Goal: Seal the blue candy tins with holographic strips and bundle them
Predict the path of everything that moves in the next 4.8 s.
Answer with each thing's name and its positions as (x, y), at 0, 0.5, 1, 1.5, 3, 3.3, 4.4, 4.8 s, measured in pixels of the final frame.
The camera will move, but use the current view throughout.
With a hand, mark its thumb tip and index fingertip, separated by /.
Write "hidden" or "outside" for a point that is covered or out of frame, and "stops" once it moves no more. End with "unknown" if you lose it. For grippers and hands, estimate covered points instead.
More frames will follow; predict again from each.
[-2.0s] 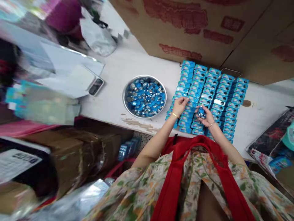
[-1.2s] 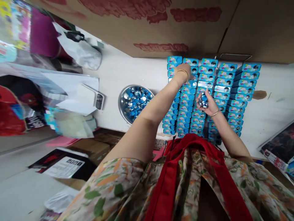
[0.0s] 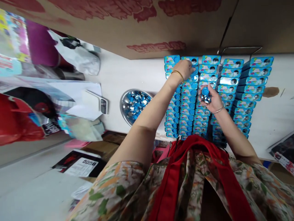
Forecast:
handful of blue and silver caps: (206, 95) (205, 94) (205, 90) (207, 90) (215, 94) (215, 96) (216, 98) (219, 100)
round blue tin cap: hidden hidden hidden hidden hidden (218, 85) (215, 61) (215, 61)
left hand: (193, 69)/(191, 72) (195, 70)/(192, 69) (194, 64)/(195, 63) (193, 62)/(190, 60) (214, 92)/(216, 89) (216, 87)/(215, 84) (212, 73)/(206, 63) (216, 93)/(217, 91)
right hand: (209, 78)/(202, 89) (211, 75)/(202, 87) (211, 72)/(203, 83) (212, 71)/(205, 83) (224, 74)/(213, 87) (224, 77)/(212, 88) (218, 83)/(209, 90) (226, 83)/(215, 92)

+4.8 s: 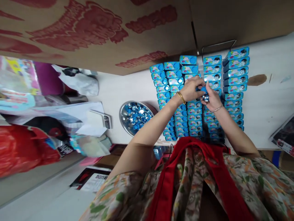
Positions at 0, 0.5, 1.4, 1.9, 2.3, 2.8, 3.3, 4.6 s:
handful of blue and silver caps: (205, 96) (208, 97) (203, 102) (207, 104) (205, 104) (208, 105) hidden hidden
round blue tin cap: (203, 90) (195, 70) stops
left hand: (203, 90)/(204, 88) (196, 78)/(193, 78) (196, 84)/(193, 85) (202, 104)/(204, 101) (194, 92)/(195, 92) (200, 91)/(196, 92) (195, 99)/(196, 100) (198, 101)/(196, 100)
right hand: (207, 78)/(201, 89) (207, 82)/(201, 85) (202, 96)/(202, 95) (204, 96)/(204, 97) (205, 98)/(204, 99) (210, 97)/(209, 97) (207, 102)/(208, 101) (203, 113)/(206, 113)

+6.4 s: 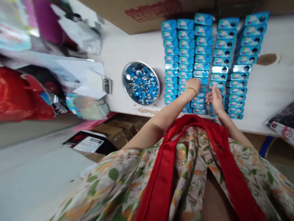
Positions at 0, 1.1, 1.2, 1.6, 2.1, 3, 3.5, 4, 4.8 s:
handful of blue and silver caps: hidden hidden hidden (148, 86) (168, 88) (212, 112) (211, 119) (211, 117) (206, 123)
left hand: (206, 88)/(201, 88) (148, 95)/(149, 93) (148, 93)/(149, 91) (148, 86)/(150, 88) (170, 102)/(169, 101) (207, 97)/(206, 95) (198, 97)/(198, 96) (205, 101)/(205, 99) (201, 101)/(199, 100)
right hand: (216, 85)/(209, 89) (146, 81)/(146, 79) (141, 78)/(146, 79) (141, 75)/(147, 79) (159, 75)/(166, 77) (212, 102)/(209, 106) (208, 113)/(207, 111) (209, 111)/(212, 108) (199, 117)/(202, 122)

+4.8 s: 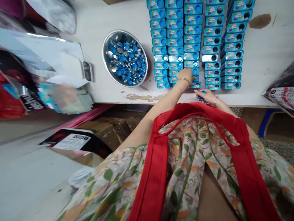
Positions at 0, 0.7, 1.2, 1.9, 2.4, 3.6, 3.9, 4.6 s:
handful of blue and silver caps: (202, 96) (207, 103) (211, 100) (220, 102) (216, 96) (218, 88) (216, 82) (222, 89)
left hand: (195, 77)/(193, 76) (195, 84)/(195, 83) (207, 94)/(209, 93) unknown
right hand: (193, 88)/(197, 97) (202, 93)/(202, 95) (211, 90)/(208, 94) (222, 91)/(220, 96) (221, 82)/(216, 89) (214, 88)/(218, 71) (212, 82)/(215, 68) (225, 75)/(219, 79)

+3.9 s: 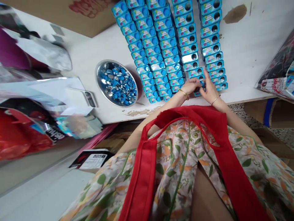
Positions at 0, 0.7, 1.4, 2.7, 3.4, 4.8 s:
handful of blue and silver caps: (203, 86) (210, 92) hidden (203, 83) (204, 83) (206, 63)
right hand: (199, 87)/(199, 73) (209, 79)/(206, 82) (205, 77)/(208, 73) (202, 71)/(201, 72) (202, 71)/(202, 72) (216, 51)/(209, 40)

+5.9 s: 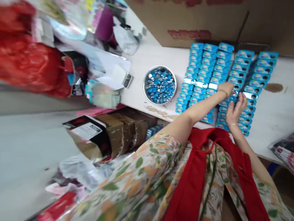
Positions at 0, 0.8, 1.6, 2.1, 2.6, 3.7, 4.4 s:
handful of blue and silver caps: hidden hidden (164, 88) (173, 91) (185, 94) (242, 105) (243, 100)
right hand: (230, 102)/(237, 92) (164, 84)/(164, 78) (161, 81)/(163, 82) unknown

